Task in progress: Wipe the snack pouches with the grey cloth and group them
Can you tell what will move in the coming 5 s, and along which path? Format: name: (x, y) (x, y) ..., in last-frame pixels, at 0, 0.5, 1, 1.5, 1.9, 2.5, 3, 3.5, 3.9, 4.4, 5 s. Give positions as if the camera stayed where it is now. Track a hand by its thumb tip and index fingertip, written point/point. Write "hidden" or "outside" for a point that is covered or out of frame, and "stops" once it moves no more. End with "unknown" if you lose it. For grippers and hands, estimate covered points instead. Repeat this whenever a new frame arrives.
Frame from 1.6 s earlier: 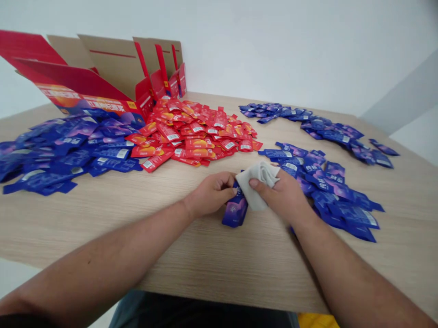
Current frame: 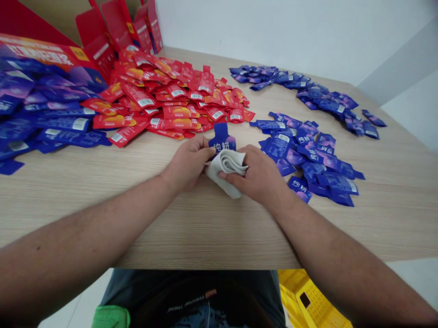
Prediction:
folded grey cloth: (227, 170) (250, 145) (234, 162) (242, 153) (252, 143) (230, 168) (221, 178) (224, 175) (259, 146) (249, 153) (241, 160)
blue snack pouch: (222, 149) (220, 149) (214, 165) (224, 160) (225, 171) (224, 154) (225, 147) (226, 149) (208, 142) hidden hidden
left hand: (219, 152)/(209, 154) (214, 145)/(207, 143) (232, 154)/(232, 155) (223, 149)/(214, 153) (224, 160)/(217, 164) (224, 153)/(216, 154) (215, 147)/(211, 149) (217, 149)/(213, 150) (199, 128)/(192, 133) outside (60, 80)/(71, 83)
right hand: (219, 176)/(226, 166) (242, 144)/(249, 136) (226, 162)/(228, 153) (233, 152)/(239, 144) (241, 144)/(246, 138) (222, 169)/(228, 161) (217, 179)/(224, 170) (220, 175)/(230, 166) (250, 141)/(256, 141) (241, 150)/(250, 154) (235, 156)/(243, 158)

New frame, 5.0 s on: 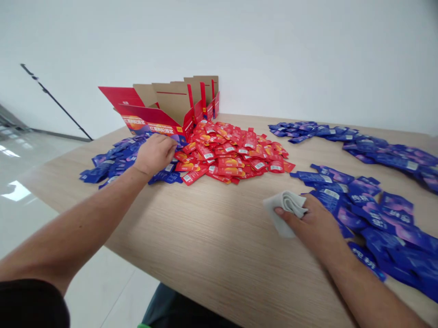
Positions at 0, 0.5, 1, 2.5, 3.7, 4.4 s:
folded grey cloth: (285, 211) (263, 226) (257, 231) (268, 224) (286, 208) (283, 208)
blue snack pouch: (339, 227) (339, 227) (339, 227) (264, 210) (268, 216) (271, 221)
left hand: (176, 149)/(178, 148) (263, 193)/(262, 191) (324, 223)/(332, 210) (265, 186)/(259, 191) (266, 197)/(258, 198) (268, 205)/(260, 201)
right hand: (280, 207)/(287, 210) (257, 227)/(265, 222) (253, 231)/(253, 211) (262, 232)/(267, 218) (289, 201)/(275, 197) (275, 207)/(284, 204)

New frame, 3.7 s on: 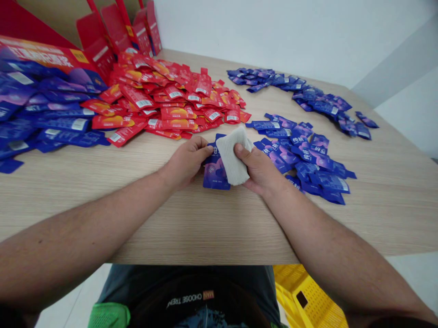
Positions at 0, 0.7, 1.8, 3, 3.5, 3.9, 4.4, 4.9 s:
folded grey cloth: (234, 155) (232, 156) (222, 163) (232, 153) (230, 155) (230, 157) (235, 154) (261, 135)
blue snack pouch: (217, 167) (219, 170) (215, 173) (219, 180) (218, 182) (217, 182) (218, 180) (223, 175)
left hand: (216, 148)/(208, 151) (218, 155)/(209, 153) (224, 156)/(209, 153) (225, 162)/(212, 161) stops
right hand: (236, 145)/(225, 146) (223, 156)/(234, 152) (214, 166)/(221, 159) (227, 150)/(234, 148) (226, 151)/(233, 152) (224, 154)/(231, 151) (226, 152)/(233, 150) (261, 125)/(261, 123)

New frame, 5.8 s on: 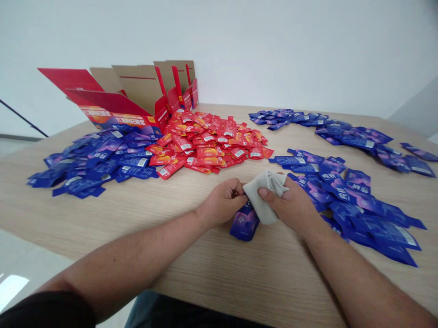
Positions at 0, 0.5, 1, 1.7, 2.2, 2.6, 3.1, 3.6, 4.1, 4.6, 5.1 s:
folded grey cloth: (266, 193) (266, 193) (245, 209) (245, 224) (274, 186) (257, 195) (261, 192) (265, 190) (263, 192) (252, 203) (243, 218)
blue snack pouch: (246, 218) (247, 207) (248, 190) (244, 193) (239, 196) (239, 200) (244, 199) (247, 212) (246, 210) (245, 194) (248, 192)
left hand: (249, 199)/(240, 198) (247, 191)/(239, 191) (245, 187)/(237, 187) (241, 183)/(234, 183) (243, 182)/(239, 185) (248, 187)/(246, 187) (243, 187)/(241, 190) (249, 196)/(244, 199) (249, 194)/(245, 196) (245, 192)/(239, 189) (241, 190)/(238, 191)
right hand: (259, 186)/(262, 183) (258, 188)/(260, 184) (239, 210)/(245, 202) (242, 226)/(244, 216) (267, 181)/(266, 174) (249, 192)/(254, 185) (254, 189)/(262, 182) (260, 185)/(264, 179) (256, 190)/(262, 184) (246, 204)/(252, 197) (240, 218)/(245, 210)

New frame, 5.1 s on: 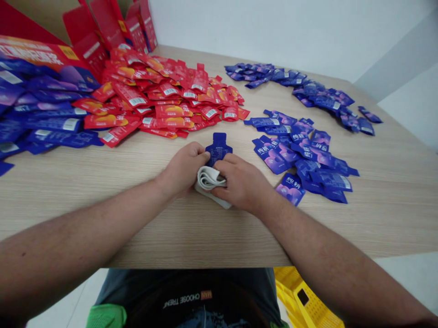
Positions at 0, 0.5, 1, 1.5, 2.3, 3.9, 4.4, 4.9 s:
folded grey cloth: (212, 184) (213, 187) (229, 162) (240, 151) (233, 161) hidden hidden hidden
blue snack pouch: (218, 156) (214, 154) (218, 171) (194, 137) hidden hidden hidden hidden
blue snack pouch: (290, 189) (290, 189) (290, 189) (290, 189) (290, 189) (301, 199) (305, 202) (348, 140)
left hand: (211, 155)/(206, 156) (207, 149)/(203, 151) (218, 157)/(210, 158) (184, 124)/(177, 130) (42, 75)/(54, 79) (296, 201)/(284, 183) (288, 190)/(280, 200) (287, 139)/(275, 147)
right hand: (209, 184)/(215, 175) (210, 190)/(215, 180) (219, 166)/(229, 157) (233, 149)/(243, 148) (227, 157)/(234, 158) unknown

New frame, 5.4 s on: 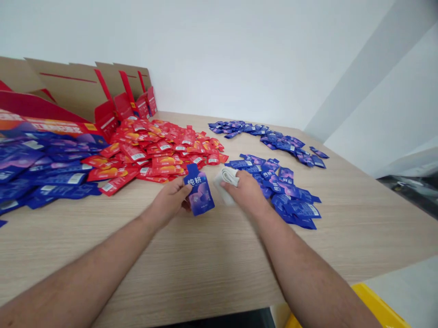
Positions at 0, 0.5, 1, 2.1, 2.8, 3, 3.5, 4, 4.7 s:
folded grey cloth: (227, 183) (211, 201) (213, 198) (215, 194) (211, 199) (212, 199) (212, 199) (211, 201) (215, 197)
blue snack pouch: (199, 191) (202, 210) (204, 219) (203, 220) (201, 223) (201, 223) (201, 223) (200, 223) (205, 208)
left hand: (196, 185)/(192, 190) (207, 199)/(203, 201) (203, 208)/(204, 208) (199, 212)/(198, 214) (198, 211)/(197, 213) (199, 211)/(196, 212) (199, 211)/(197, 212) (200, 210)/(198, 212) (203, 196)/(197, 202)
right hand: (222, 184)/(227, 180) (207, 197)/(212, 193) (210, 194)/(215, 190) (209, 194)/(215, 193) (208, 195)/(214, 193) stops

